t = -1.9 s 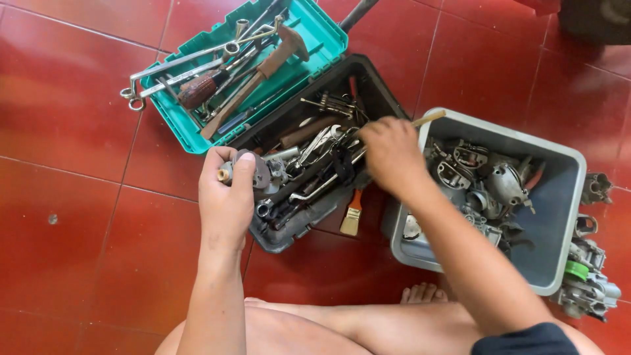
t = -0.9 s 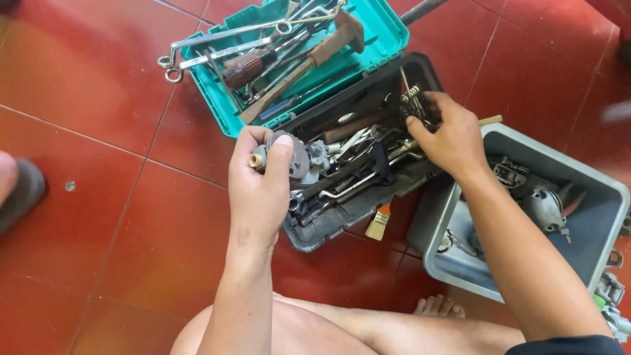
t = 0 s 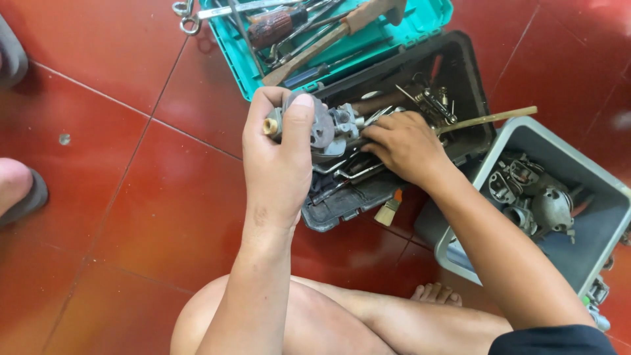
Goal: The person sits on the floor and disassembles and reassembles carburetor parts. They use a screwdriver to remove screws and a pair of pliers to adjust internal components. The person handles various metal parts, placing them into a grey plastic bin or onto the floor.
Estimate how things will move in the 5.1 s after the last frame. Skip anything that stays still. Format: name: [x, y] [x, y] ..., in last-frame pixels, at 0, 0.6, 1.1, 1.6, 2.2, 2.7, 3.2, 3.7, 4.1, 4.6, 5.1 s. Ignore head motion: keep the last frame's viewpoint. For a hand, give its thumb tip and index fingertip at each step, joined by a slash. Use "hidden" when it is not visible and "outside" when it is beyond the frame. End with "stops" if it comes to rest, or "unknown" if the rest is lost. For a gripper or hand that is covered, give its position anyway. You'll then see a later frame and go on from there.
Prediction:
grey carburetor top cover with brass fitting and spring: [315, 124] [309, 119] [308, 120] [312, 118] [308, 122] [288, 119] [280, 112] [288, 118] [227, 115] [186, 127] [209, 126]
dark tubular socket wrench: hidden hidden [402, 116] [359, 85] [359, 85] [359, 85] [359, 85] hidden hidden hidden hidden
left hand: [302, 100]/[300, 113] [295, 99]/[295, 104] [290, 99]/[291, 106] [294, 99]/[294, 104] [290, 100]/[293, 107] [263, 88]/[270, 100] [259, 81]/[267, 94] [261, 93]/[270, 102] [179, 97]/[196, 104] [125, 105]/[155, 111] [155, 102]/[181, 109]
right hand: [365, 149]/[367, 136] [385, 164]/[377, 133] [409, 116]/[408, 98] [359, 165]/[359, 157] [353, 154]/[365, 133] [345, 155]/[353, 135] [337, 146]/[344, 125] [332, 151]/[343, 134] [333, 127]/[338, 124] [304, 117]/[315, 79] [309, 124]/[321, 85]

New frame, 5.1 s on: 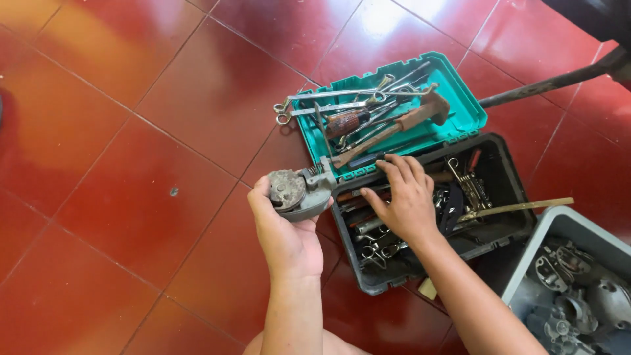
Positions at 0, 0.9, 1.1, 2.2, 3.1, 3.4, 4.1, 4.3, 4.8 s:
grey carburetor top cover with brass fitting and spring: [296, 191] [352, 184] [363, 196] [395, 219] [388, 219] [378, 215] [375, 228] [405, 252] [427, 253]
small screwdriver with red shaft and clear handle: hidden [501, 313] [501, 313] [501, 313] [501, 313] [495, 306] [512, 320] [473, 310] [443, 316]
left hand: [263, 170]/[278, 176] [321, 161]/[332, 160] [333, 170]/[341, 170] [380, 199]/[373, 197] [376, 197]/[369, 192] [370, 192]/[362, 187] [367, 207]/[360, 202] [395, 230]/[388, 221] [437, 245]/[422, 232]
right hand: [363, 192]/[377, 162] [374, 262]/[378, 248] [398, 259]/[393, 238] [379, 258]/[393, 244] [495, 266]/[486, 258] [515, 326]/[510, 326] [525, 349]/[530, 344] [488, 335]/[488, 319] [437, 316]/[432, 300]

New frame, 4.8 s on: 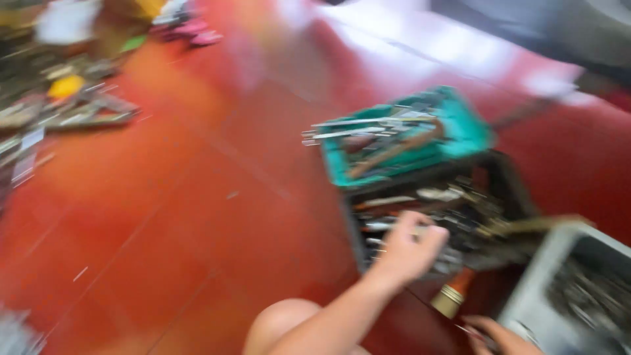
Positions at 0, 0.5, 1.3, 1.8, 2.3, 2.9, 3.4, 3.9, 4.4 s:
grey carburetor top cover with brass fitting and spring: [426, 237] [413, 225] [487, 284] [477, 298] [532, 321] [536, 303] stops
grey metal carburetor top cover: outside outside outside outside outside outside outside outside [571, 352]
small screwdriver with red shaft and clear handle: [475, 333] hidden hidden outside [544, 326] [592, 305] outside outside [563, 306]
left hand: [436, 232]/[429, 227] [422, 218]/[419, 216] [481, 304]/[476, 263] [454, 300]/[485, 261] [510, 339]/[519, 279] [510, 328]/[514, 304] [502, 321]/[507, 304] [506, 320]/[513, 305] outside/[557, 317]

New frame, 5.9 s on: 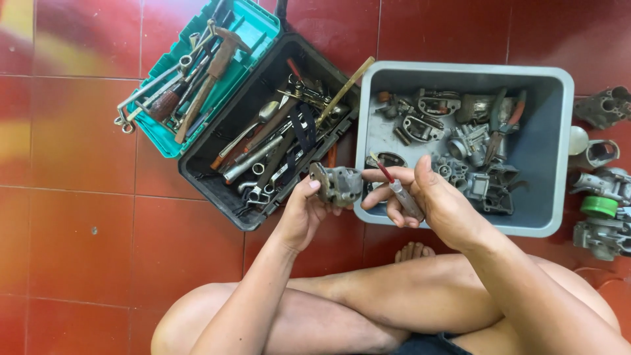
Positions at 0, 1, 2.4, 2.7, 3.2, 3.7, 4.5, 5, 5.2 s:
grey metal carburetor top cover: [337, 185] [480, 115] [386, 160] stops
small screwdriver with red shaft and clear handle: [396, 187] [508, 100] [529, 103] [544, 99] [455, 120] hidden hidden [423, 203] [423, 203]
long-nose pliers with red and dark handles: [503, 123] [503, 123] [503, 123] [526, 120] [457, 153] [420, 172] [402, 186] [543, 152] outside
left hand: [316, 182]/[335, 175] [356, 200]/[351, 174] [365, 201]/[363, 185] [368, 201]/[366, 183] [372, 202]/[369, 178] [374, 208]/[376, 194] [374, 203]/[381, 198] [411, 171]/[418, 168] [405, 201]/[406, 195]
right hand: [430, 155]/[367, 173] [487, 126]/[504, 114] [503, 123]/[524, 125] [517, 124]/[532, 121] [449, 148]/[452, 150] [424, 158]/[420, 169] [427, 206]/[400, 156] [487, 161]/[491, 140] [546, 140]/[552, 126]

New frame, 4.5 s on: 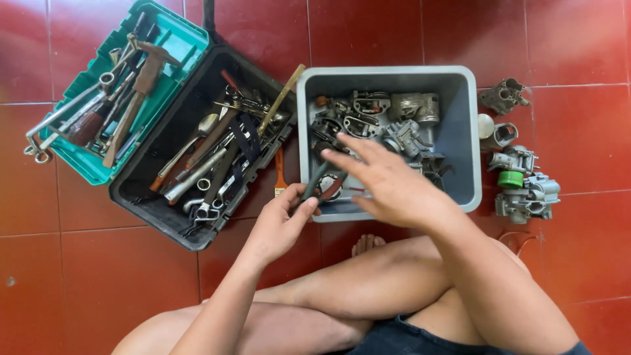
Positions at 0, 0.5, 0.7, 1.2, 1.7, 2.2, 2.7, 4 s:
grey carburetor top cover with brass fitting and spring: [326, 129] [326, 129] [326, 129] [326, 129] [326, 129] [326, 129] [326, 129] [321, 152]
small screwdriver with red shaft and clear handle: hidden [366, 196] [366, 196] [371, 191] [230, 170] [182, 190] stops
long-nose pliers with red and dark handles: [327, 179] [408, 127] [461, 99] [412, 129] [289, 196] [344, 159] [339, 160] [420, 180]
left hand: [314, 201]/[321, 196] [343, 167]/[351, 163] [350, 196]/[350, 191] [356, 200]/[355, 191] [214, 192]/[211, 180] [231, 196]/[226, 176] [324, 177]/[316, 161] [345, 167]/[333, 138]
right hand: [360, 196]/[329, 153] [407, 149]/[407, 130] [447, 125]/[450, 112] [415, 154]/[410, 131] [299, 212]/[293, 193] [342, 173]/[353, 160] [346, 171]/[351, 165] [409, 199]/[396, 192]

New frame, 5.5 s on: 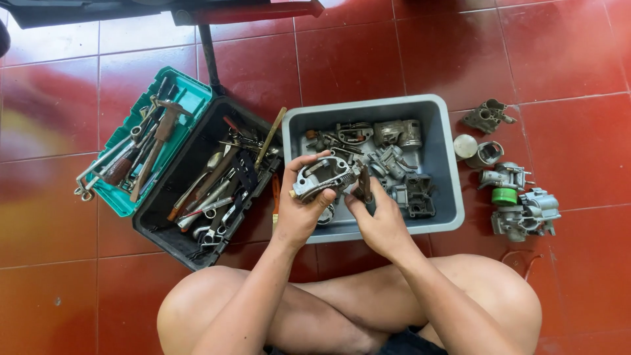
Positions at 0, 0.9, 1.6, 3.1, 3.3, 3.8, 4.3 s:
grey carburetor top cover with brass fitting and spring: [325, 177] [326, 181] [327, 192] [327, 189] [334, 196] [334, 198] [330, 193]
long-nose pliers with red and dark handles: [364, 187] [372, 180] [370, 192] [376, 187] [377, 181] [372, 192] [369, 200]
left hand: [334, 191]/[314, 158] [320, 182]/[320, 156] [291, 169]/[334, 197] [331, 207]/[328, 181] [322, 194]/[337, 180] [341, 222]/[334, 175] [340, 206]/[333, 165]
right hand: [350, 196]/[349, 196] [367, 184]/[364, 181] [362, 183]/[372, 176] [370, 197]/[367, 193] [374, 186]/[374, 179] [364, 205]/[361, 200] [361, 219]/[353, 216]

